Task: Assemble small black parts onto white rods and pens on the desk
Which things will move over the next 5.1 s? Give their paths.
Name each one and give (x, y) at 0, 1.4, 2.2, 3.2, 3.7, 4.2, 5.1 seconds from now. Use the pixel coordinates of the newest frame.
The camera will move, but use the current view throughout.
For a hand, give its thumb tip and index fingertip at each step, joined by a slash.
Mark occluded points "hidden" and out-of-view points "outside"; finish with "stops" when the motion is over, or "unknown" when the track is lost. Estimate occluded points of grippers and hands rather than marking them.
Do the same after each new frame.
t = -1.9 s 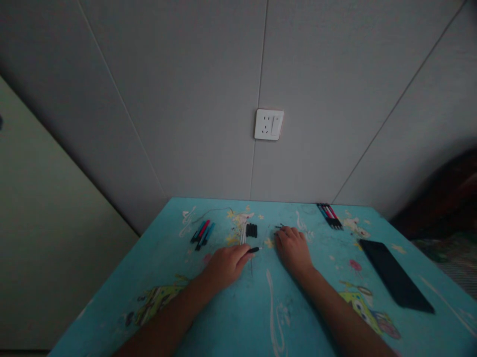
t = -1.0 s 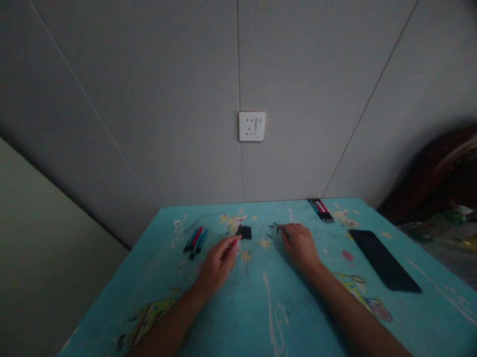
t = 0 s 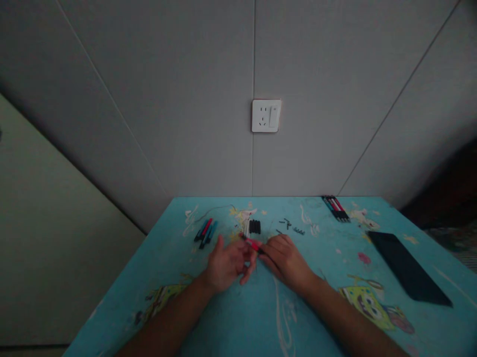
red and black pen: (253, 244) (245, 242) (239, 234) (242, 236) (243, 237) (246, 241) (246, 247)
left hand: (222, 233)/(257, 246) (223, 232)/(251, 239) (217, 228)/(245, 232) (221, 229)/(245, 234) (222, 228)/(248, 234) (225, 231)/(253, 239) (224, 235)/(250, 242)
right hand: (262, 258)/(258, 248) (268, 254)/(263, 241) (307, 228)/(307, 225) (272, 244)/(270, 242) (272, 246)/(270, 243) (275, 241)/(268, 251) (276, 247)/(270, 264)

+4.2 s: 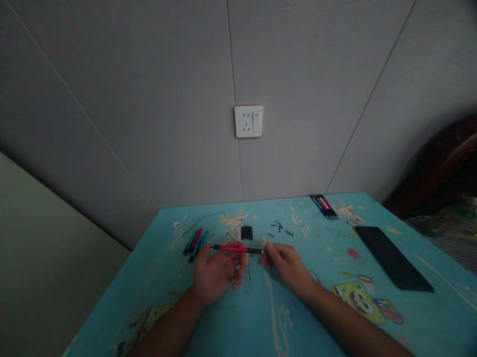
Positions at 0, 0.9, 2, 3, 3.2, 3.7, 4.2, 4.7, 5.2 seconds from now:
red and black pen: (237, 249) (238, 256) (240, 263) (239, 263) (239, 264) (240, 264) (241, 263) (245, 262) (238, 257)
black smartphone: (392, 258) (392, 258) (384, 253) (377, 240) (377, 242) (364, 257) (370, 276) stops
left hand: (215, 241)/(244, 246) (214, 246)/(241, 250) (228, 247)/(240, 264) (227, 246)/(240, 266) (228, 247)/(240, 266) (227, 246)/(240, 264) (225, 247)/(239, 262) (233, 245)/(242, 258) (230, 245)/(239, 245)
right hand: (266, 247)/(261, 257) (267, 253)/(264, 270) (371, 248)/(383, 243) (359, 246)/(392, 222) (358, 250)/(390, 225) (355, 259)/(372, 240) (362, 265)/(372, 250) (379, 253)/(372, 243) (384, 245)/(372, 244)

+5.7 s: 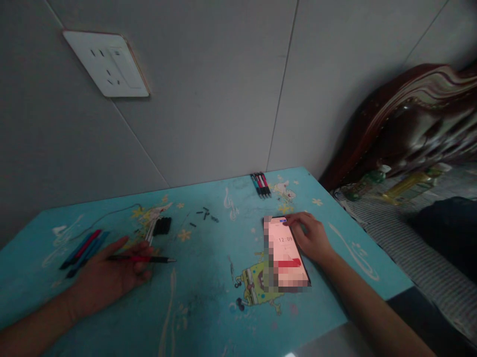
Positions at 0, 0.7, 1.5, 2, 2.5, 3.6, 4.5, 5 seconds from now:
red and black pen: (141, 259) (140, 258) (140, 259) (146, 257) (131, 266) (119, 260) (140, 249) (129, 251)
black smartphone: (287, 251) (287, 251) (287, 251) (287, 251) (283, 249) (294, 231) stops
left hand: (132, 247)/(145, 245) (129, 245)/(143, 244) (129, 245)/(144, 243) (130, 240)/(136, 251) (121, 247)/(123, 260) (111, 246)/(114, 252) (98, 249)/(121, 236) (85, 246)/(113, 233)
right hand: (295, 224)/(288, 225) (299, 231)/(292, 231) (301, 224)/(296, 219) (307, 215)/(304, 211) (276, 266)/(301, 232) (141, 267)/(142, 258) (171, 254)/(176, 252) (160, 268)/(160, 264)

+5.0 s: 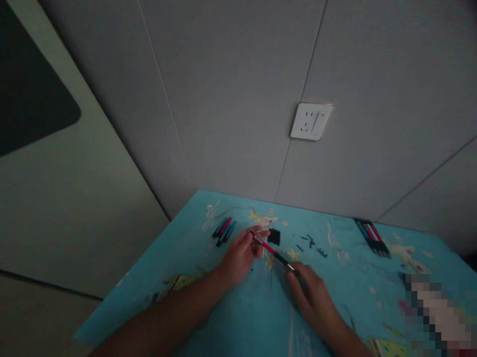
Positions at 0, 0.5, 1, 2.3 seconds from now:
left hand: (253, 233)/(261, 229) (256, 236)/(265, 231) (257, 238)/(260, 231) (257, 245)/(259, 242)
right hand: (291, 278)/(286, 273) (296, 276)/(292, 292) (300, 269)/(297, 276) (370, 251)/(372, 255)

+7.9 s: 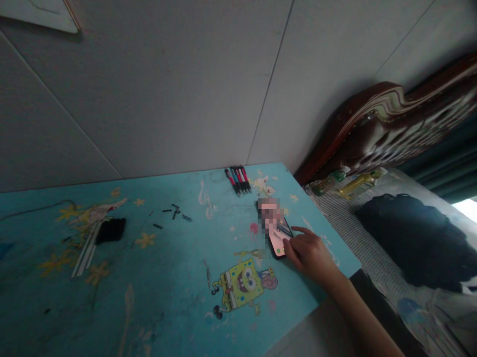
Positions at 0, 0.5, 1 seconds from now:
right hand: (287, 244)/(293, 256) (277, 232)/(283, 245) (254, 276)/(260, 288)

